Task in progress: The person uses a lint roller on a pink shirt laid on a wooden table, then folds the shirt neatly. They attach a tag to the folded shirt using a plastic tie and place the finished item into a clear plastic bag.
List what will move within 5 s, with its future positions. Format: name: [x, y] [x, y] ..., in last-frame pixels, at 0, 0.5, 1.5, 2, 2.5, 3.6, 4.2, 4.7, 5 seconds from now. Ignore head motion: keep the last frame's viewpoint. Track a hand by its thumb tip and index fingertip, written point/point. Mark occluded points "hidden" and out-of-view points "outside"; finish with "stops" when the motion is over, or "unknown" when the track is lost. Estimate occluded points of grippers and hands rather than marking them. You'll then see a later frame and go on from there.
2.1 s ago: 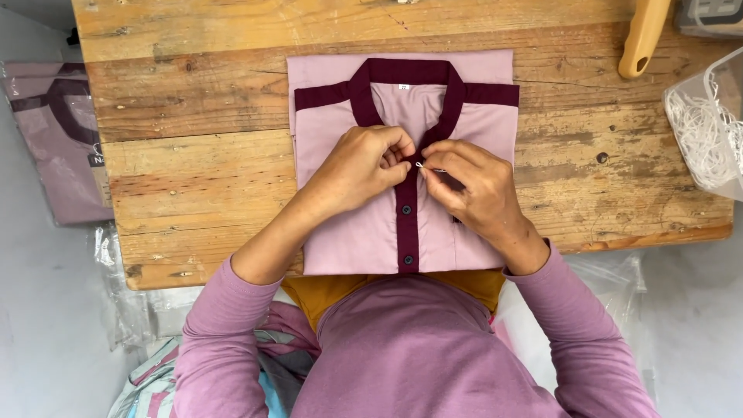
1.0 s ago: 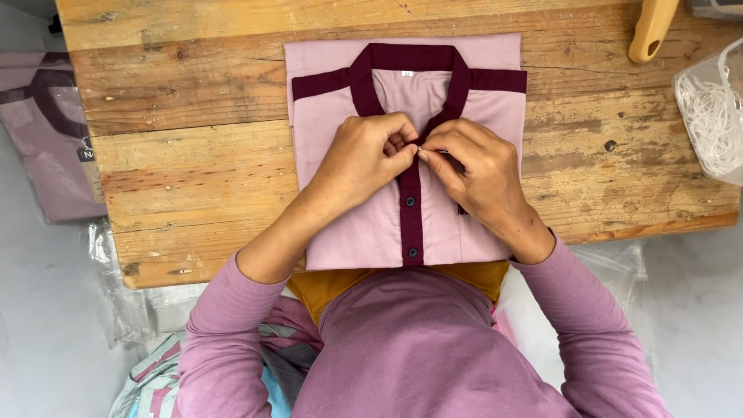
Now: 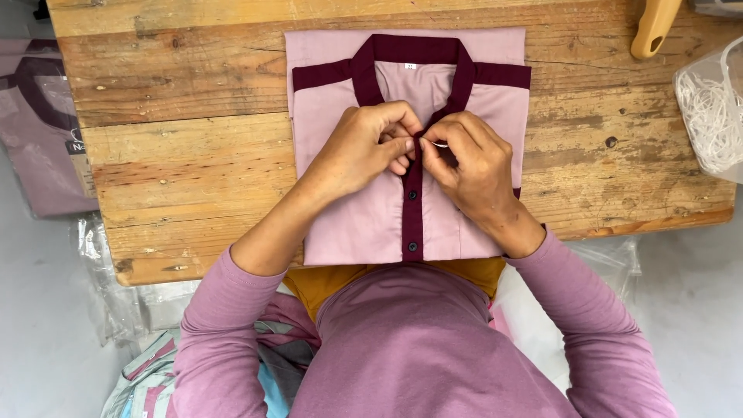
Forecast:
left hand: [414, 143]/[426, 140] [420, 144]/[421, 146] [420, 148]/[423, 146] [407, 140]/[418, 140] [417, 152]/[422, 143] [413, 143]/[407, 142] [413, 156]/[422, 128] [427, 155]/[426, 139] [429, 144]/[429, 150]
right hand: [424, 131]/[426, 138] [428, 136]/[429, 136] [424, 141]/[423, 143] [428, 143]/[426, 137] [430, 139]/[429, 140] [435, 140]/[442, 123] [433, 142]/[425, 136] [440, 138]/[474, 129] [442, 136]/[480, 123]

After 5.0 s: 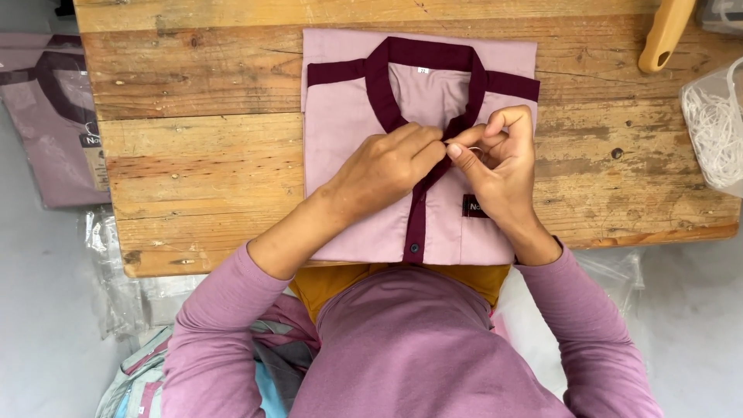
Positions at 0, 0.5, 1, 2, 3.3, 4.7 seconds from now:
white string tag tie: [455, 145] [440, 146] [433, 150] [418, 139] [441, 151] [414, 144]
left hand: [439, 148]/[439, 154] [431, 139]/[429, 141] [431, 159]/[440, 135] [367, 126]/[381, 120] [394, 149]/[401, 141] [379, 108]/[387, 102]
right hand: [452, 142]/[489, 130] [448, 155]/[470, 130] [453, 153]/[459, 126] [440, 160]/[461, 142] outside [472, 143]/[462, 134]

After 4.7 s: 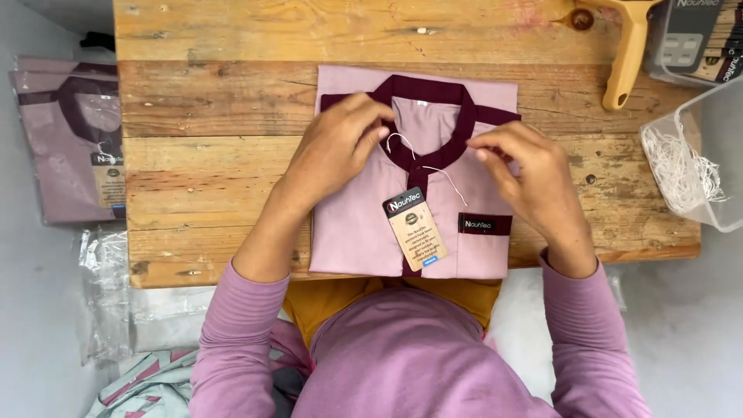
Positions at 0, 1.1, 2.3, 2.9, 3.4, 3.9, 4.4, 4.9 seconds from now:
white string tag tie: [419, 164] [427, 156] [417, 149] [416, 154] [417, 157] [425, 158] stops
brown and black hang tag: [414, 230] [414, 230] [411, 193] [418, 196] [419, 196] [412, 199] [413, 197] [413, 203]
left hand: [388, 132]/[396, 128] [427, 151]/[425, 152] [405, 157]/[414, 144] [413, 160]/[404, 148] [414, 161]/[413, 153] [420, 160]/[418, 151] [424, 157]/[429, 154] [425, 156]/[423, 159]
right hand: [469, 164]/[461, 156] [433, 155]/[423, 145] [437, 151]/[434, 148] [424, 158]/[422, 155] [423, 158]/[422, 159] stops

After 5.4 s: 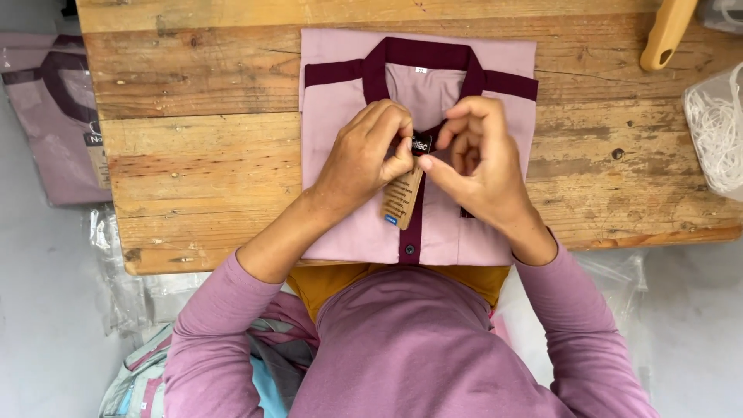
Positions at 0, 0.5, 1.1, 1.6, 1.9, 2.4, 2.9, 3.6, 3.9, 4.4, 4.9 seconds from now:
white string tag tie: [416, 136] [414, 136] [420, 134] [435, 144] [441, 140] [411, 135] [402, 125] [419, 124] [415, 123] [411, 123] [410, 128]
brown and black hang tag: [404, 182] [410, 182] [414, 180] [400, 189] [403, 189] [410, 185] [421, 161] [383, 157] stops
left hand: [408, 135]/[405, 138] [408, 137]/[406, 134] [407, 120]/[399, 122] [413, 140]/[410, 133] [407, 141]/[409, 133] [379, 116]/[382, 99] [414, 187]/[409, 155] [386, 149]/[411, 125] stops
right hand: [432, 154]/[455, 112] [412, 147]/[419, 133] [439, 140]/[444, 142] [457, 132]/[454, 143] [489, 120]/[482, 130] [461, 156]/[467, 152] [471, 141]/[458, 137] [418, 147]/[425, 137] [416, 140]/[422, 134] [405, 141]/[410, 131] [408, 154]/[411, 154]

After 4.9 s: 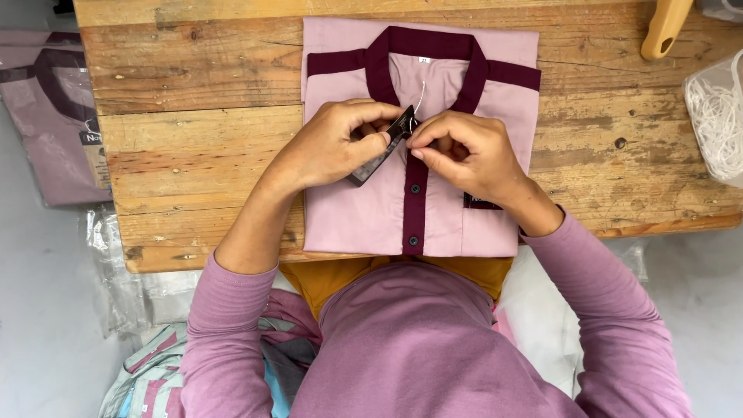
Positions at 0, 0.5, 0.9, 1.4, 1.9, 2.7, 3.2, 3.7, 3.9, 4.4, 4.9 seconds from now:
white string tag tie: [413, 118] [413, 111] [412, 114] [407, 117] [411, 122] [428, 131] [422, 120] [420, 120] [420, 120] [413, 117] [413, 120]
brown and black hang tag: [382, 147] [379, 149] [381, 145] [384, 146] [382, 144] [382, 148] [384, 140] [387, 141] [388, 143] [390, 140] [403, 168]
left hand: [385, 137]/[409, 115] [385, 140]/[409, 119] [387, 141]/[411, 110] [385, 144]/[407, 107] [390, 141]/[412, 82] [407, 131]/[400, 128] [398, 133]/[409, 88] [395, 131]/[409, 85] [395, 131]/[408, 93] [402, 133]/[410, 102] [401, 125]/[421, 105]
right hand: [412, 145]/[415, 145] [392, 128]/[395, 126] [408, 149]/[412, 151] [417, 131]/[420, 139] [410, 139]/[420, 142] [409, 147]/[418, 112] [421, 119]/[428, 119] [416, 121]/[424, 123] [416, 118]/[422, 123] stops

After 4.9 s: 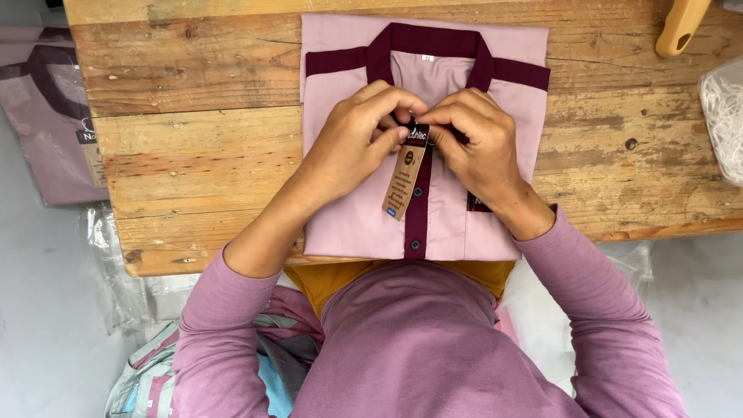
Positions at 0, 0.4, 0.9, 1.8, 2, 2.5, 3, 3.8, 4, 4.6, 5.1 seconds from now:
white string tag tie: [416, 122] [416, 120] [415, 117] [414, 123] [401, 115] [382, 108] [409, 89] [422, 109] [425, 120] [442, 119] [449, 96]
brown and black hang tag: [405, 172] [399, 172] [401, 176] [408, 170] [408, 171] [408, 166] [414, 166] [415, 172] [415, 172] [421, 176] [422, 175]
left hand: [404, 128]/[424, 108] [410, 136]/[411, 124] [411, 133]/[411, 128] [407, 119]/[405, 120] [378, 94]/[395, 92] [371, 118]/[371, 96] [411, 126]/[412, 87] [390, 105]/[400, 96] [397, 99]/[390, 102] [427, 80]/[430, 91] [450, 104]/[438, 40]
right hand: [420, 120]/[422, 121] [419, 124]/[421, 123] [417, 127]/[420, 125] [410, 151]/[423, 122] [419, 131]/[424, 121] [397, 116]/[405, 112] [421, 96]/[422, 100] [457, 112]/[427, 112] [449, 117]/[451, 114] [469, 103]/[471, 99] [447, 106]/[458, 104]

